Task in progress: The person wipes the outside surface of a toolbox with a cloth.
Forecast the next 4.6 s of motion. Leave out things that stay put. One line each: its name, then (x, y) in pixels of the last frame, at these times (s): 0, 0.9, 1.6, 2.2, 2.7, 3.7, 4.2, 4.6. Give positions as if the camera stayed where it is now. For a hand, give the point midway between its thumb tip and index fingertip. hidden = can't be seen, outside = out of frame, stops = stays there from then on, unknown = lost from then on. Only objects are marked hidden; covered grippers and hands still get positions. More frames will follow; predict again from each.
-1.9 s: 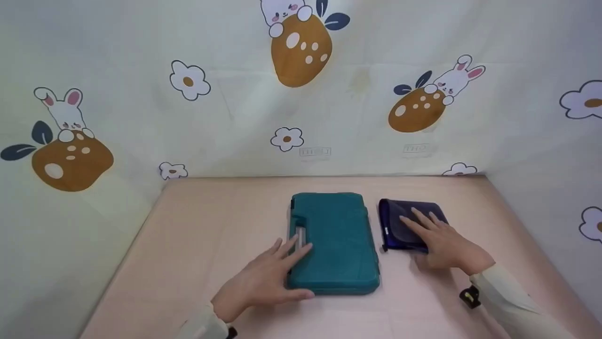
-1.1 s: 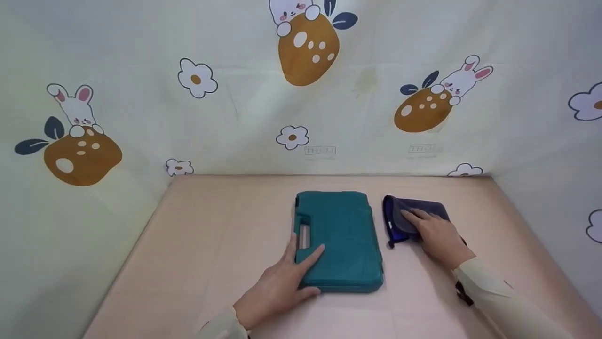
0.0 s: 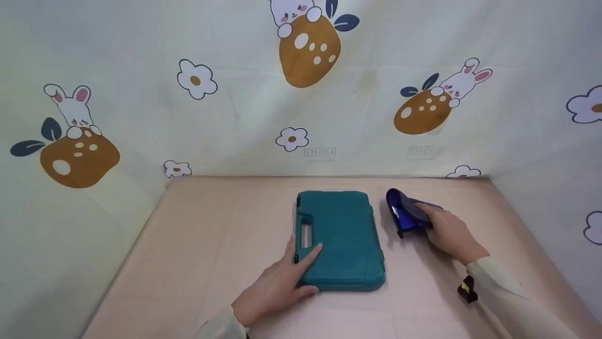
dark gray and blue folded cloth: (412, 213) (369, 183) (330, 188) (321, 192) (316, 191) (315, 193) (326, 189) (338, 190)
right hand: (418, 219) (376, 189) (335, 188) (321, 190) (309, 189) (312, 193) (324, 194) (335, 194)

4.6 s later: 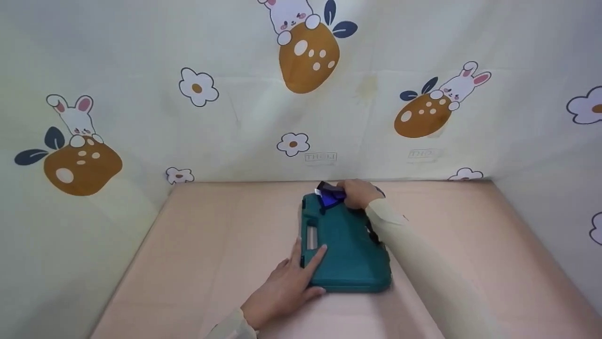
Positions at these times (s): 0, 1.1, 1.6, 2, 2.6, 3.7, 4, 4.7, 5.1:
dark gray and blue folded cloth: (340, 195) (370, 200) (372, 205) (374, 208) (377, 221) (382, 245) (384, 249) (384, 258) (386, 264)
left hand: (324, 269) (321, 268) (322, 268) (321, 268) (322, 268) (317, 264) (316, 265) (309, 265) (309, 266)
right hand: (337, 200) (368, 199) (374, 208) (376, 215) (380, 230) (385, 258) (387, 263) (388, 273) (391, 279)

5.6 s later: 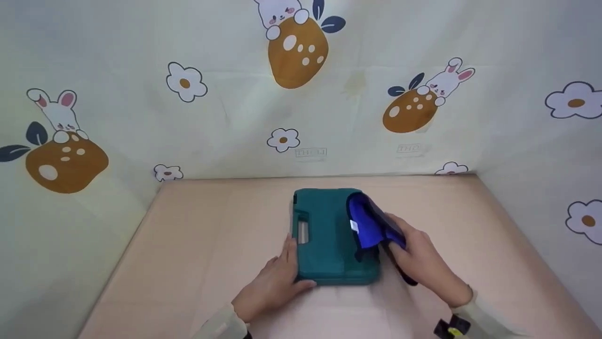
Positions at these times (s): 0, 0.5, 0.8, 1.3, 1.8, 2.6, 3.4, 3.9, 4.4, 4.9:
dark gray and blue folded cloth: (375, 229) (322, 191) (314, 203) (317, 202) (318, 202) (320, 201) (330, 201) (339, 201) (347, 201) (353, 205)
right hand: (383, 230) (332, 191) (312, 200) (310, 209) (313, 210) (315, 210) (322, 208) (331, 207) (340, 207) (347, 211)

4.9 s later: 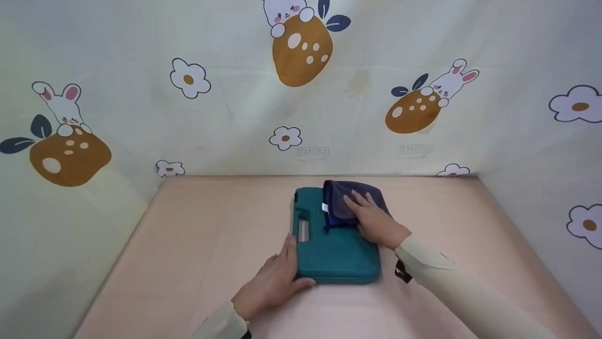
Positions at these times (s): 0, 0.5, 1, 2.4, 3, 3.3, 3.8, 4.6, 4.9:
dark gray and blue folded cloth: (354, 204) (356, 214) (351, 220) (314, 219) (315, 225) (315, 227) (316, 234) (316, 240) (318, 244)
right hand: (348, 211) (346, 220) (337, 226) (302, 233) (301, 239) (300, 241) (302, 248) (305, 254) (307, 258)

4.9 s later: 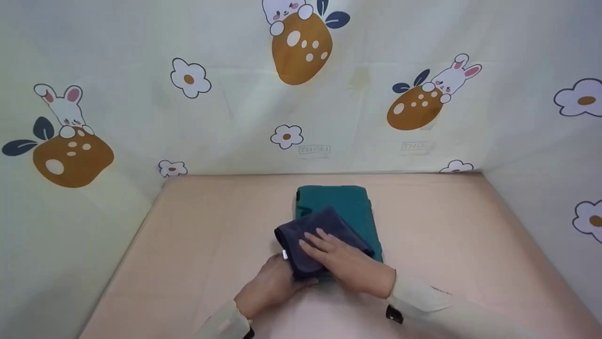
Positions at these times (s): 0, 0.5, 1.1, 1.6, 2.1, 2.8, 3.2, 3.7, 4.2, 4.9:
dark gray and blue folded cloth: (320, 242) (326, 251) (353, 255) (362, 249) (352, 257) (328, 272) (322, 280) (319, 289) (317, 292) (329, 293)
left hand: (311, 266) (305, 266) (303, 258) (308, 244) stops
right hand: (309, 256) (319, 264) (357, 267) (364, 262) (350, 267) (317, 291) (309, 303) (303, 313) (306, 312) (321, 309)

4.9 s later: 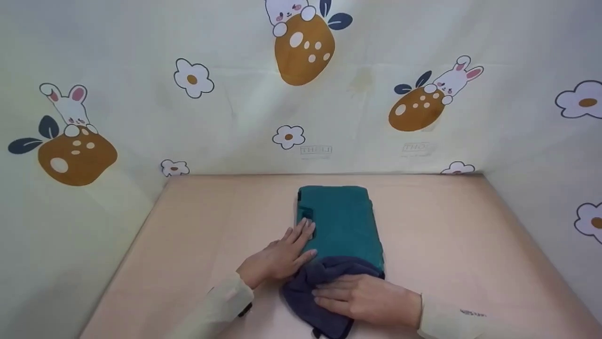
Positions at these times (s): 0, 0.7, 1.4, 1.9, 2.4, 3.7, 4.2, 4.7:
dark gray and blue folded cloth: (330, 293) (371, 291) (388, 276) (406, 231) (390, 207) (323, 215) (298, 203) (264, 190)
left hand: (311, 240) (312, 241) (314, 241) (314, 240) (314, 240) (313, 202) (286, 192) (252, 185)
right hand: (322, 309) (360, 308) (393, 280) (411, 228) (394, 209) (318, 227) (330, 252) (357, 255)

